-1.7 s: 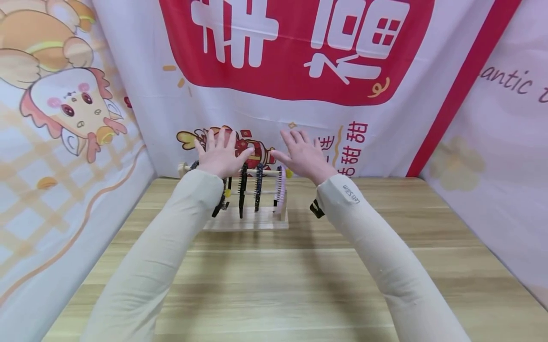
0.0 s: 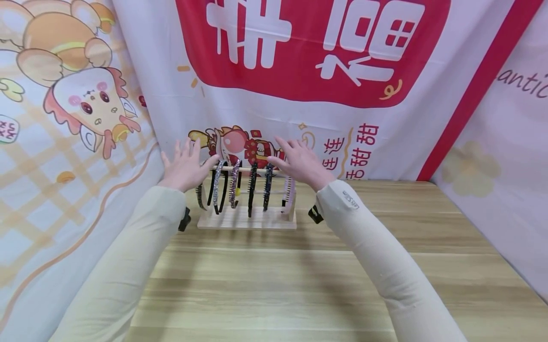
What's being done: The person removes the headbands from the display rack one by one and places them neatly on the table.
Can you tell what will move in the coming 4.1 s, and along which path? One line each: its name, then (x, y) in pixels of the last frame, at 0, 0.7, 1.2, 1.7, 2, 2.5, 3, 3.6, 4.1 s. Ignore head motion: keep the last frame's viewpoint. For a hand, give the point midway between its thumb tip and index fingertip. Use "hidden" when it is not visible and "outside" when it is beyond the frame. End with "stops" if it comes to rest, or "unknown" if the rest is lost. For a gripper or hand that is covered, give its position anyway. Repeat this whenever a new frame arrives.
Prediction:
pale pink toothed headband: (289, 195) (289, 195) (289, 195) (290, 190) (291, 188) (292, 180) (295, 173) (307, 166) (313, 162)
left hand: (204, 145) (199, 153) (196, 155) unknown
right hand: (267, 147) (274, 156) (277, 164) (278, 170) (280, 168) (280, 161) (284, 150) (303, 143) (315, 141)

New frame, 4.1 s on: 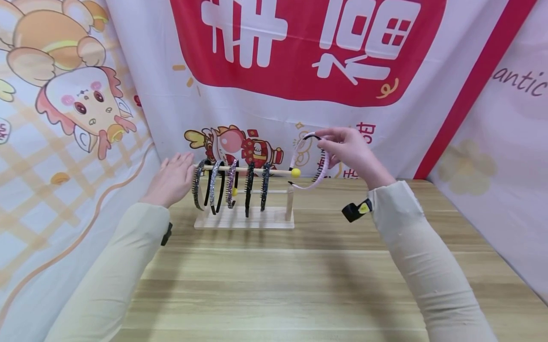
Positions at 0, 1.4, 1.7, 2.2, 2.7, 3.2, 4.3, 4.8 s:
pale pink toothed headband: (309, 161) (331, 179) (328, 185) (325, 195) (321, 201) (319, 203) stops
right hand: (311, 140) (340, 167) (337, 175) (332, 190) (327, 207) (322, 214) (326, 196) (323, 174)

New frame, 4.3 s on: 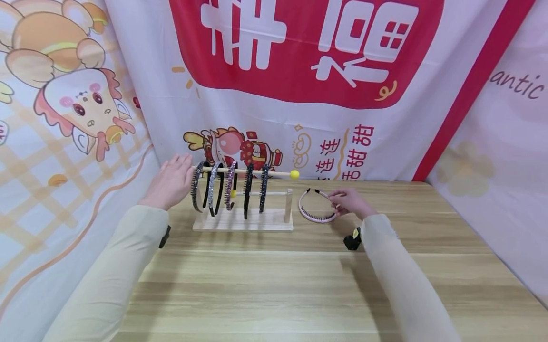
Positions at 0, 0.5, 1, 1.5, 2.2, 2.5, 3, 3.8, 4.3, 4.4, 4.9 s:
dark beaded toothed headband: (263, 189) (263, 189) (263, 189) (263, 189) (263, 189) (263, 189) (263, 188) (265, 186) (269, 178) (270, 177) (275, 170)
right hand: (325, 198) (322, 176) (308, 155) (292, 147) (269, 153) (261, 161) (256, 169) (257, 169) (263, 160) (264, 159) (271, 151)

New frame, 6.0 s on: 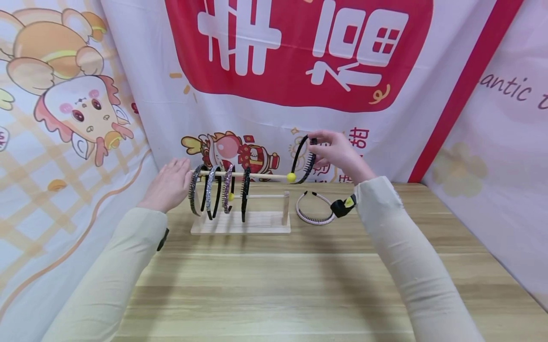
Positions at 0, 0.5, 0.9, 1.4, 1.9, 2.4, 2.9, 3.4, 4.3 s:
dark beaded toothed headband: (303, 160) (321, 160) (335, 164) (350, 173) (357, 185) (359, 196) (359, 202) (356, 207) (355, 208)
right hand: (303, 142) (322, 143) (338, 147) (354, 158) (363, 173) (367, 187) (365, 202) (354, 218) (352, 218)

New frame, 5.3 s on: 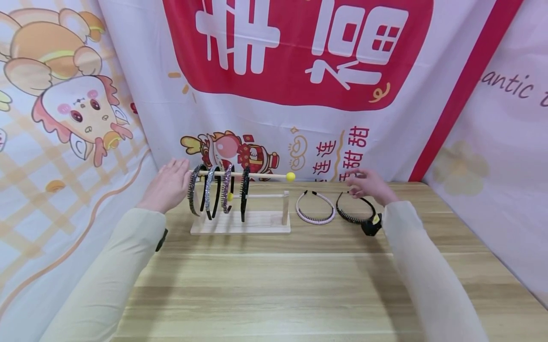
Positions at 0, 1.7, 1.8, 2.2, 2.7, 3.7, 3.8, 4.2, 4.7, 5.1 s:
black toothed headband: (245, 194) (245, 194) (245, 194) (245, 194) (245, 194) (246, 191) (247, 190) (251, 186) (254, 179) (262, 174)
right hand: (340, 177) (276, 145) (272, 145) (252, 151) (240, 167) (238, 175) (239, 175) (243, 170) (249, 164) (257, 159)

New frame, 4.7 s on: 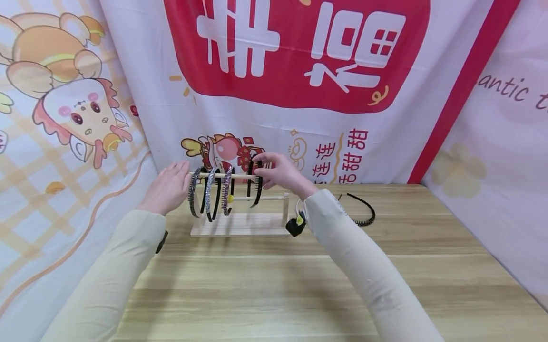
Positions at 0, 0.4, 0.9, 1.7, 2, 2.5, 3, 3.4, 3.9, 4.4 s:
black toothed headband: (254, 181) (262, 176) (275, 169) (296, 162) (306, 159) (324, 155) (344, 154) (363, 152) (379, 162) (392, 180)
right hand: (249, 166) (257, 162) (273, 154) (299, 147) (309, 144) (329, 140) (353, 139) (375, 142) (394, 154) (403, 175)

